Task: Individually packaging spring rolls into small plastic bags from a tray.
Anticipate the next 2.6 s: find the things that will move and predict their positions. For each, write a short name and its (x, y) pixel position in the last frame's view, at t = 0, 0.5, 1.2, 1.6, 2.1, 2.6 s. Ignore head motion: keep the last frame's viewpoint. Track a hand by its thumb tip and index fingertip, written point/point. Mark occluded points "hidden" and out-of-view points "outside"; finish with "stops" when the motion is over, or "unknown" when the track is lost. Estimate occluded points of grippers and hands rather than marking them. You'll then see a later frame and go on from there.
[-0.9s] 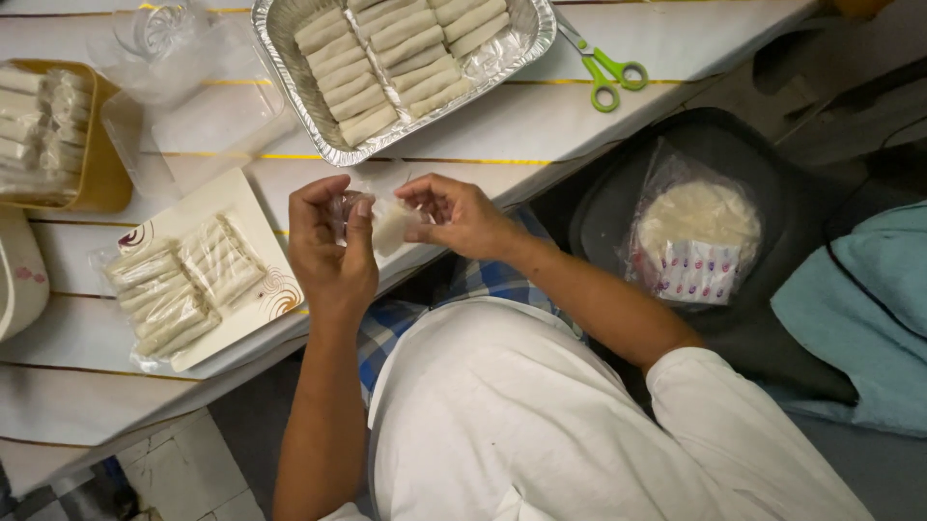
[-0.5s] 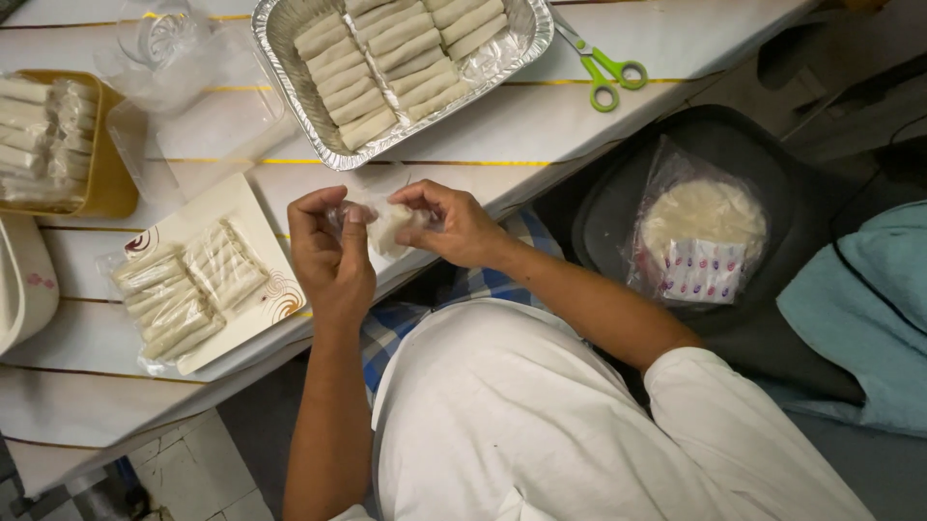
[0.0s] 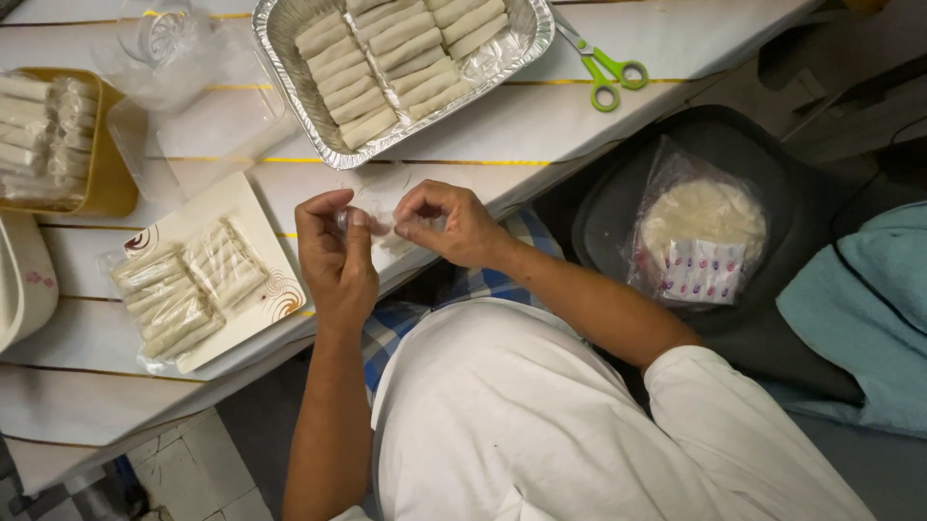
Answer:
small clear plastic bag with spring rolls: (387, 236) (395, 233) (403, 221) (406, 220) (403, 220) hidden
left hand: (355, 212)/(347, 197) (379, 224)/(346, 200) (381, 203)/(361, 176) (376, 181)/(379, 166) (384, 185)/(391, 158) (406, 255)/(411, 255)
right hand: (395, 231)/(399, 221) (402, 222)/(406, 217) (411, 213)/(409, 194) (427, 199)/(417, 185) (432, 217)/(422, 195) (400, 256)/(374, 235)

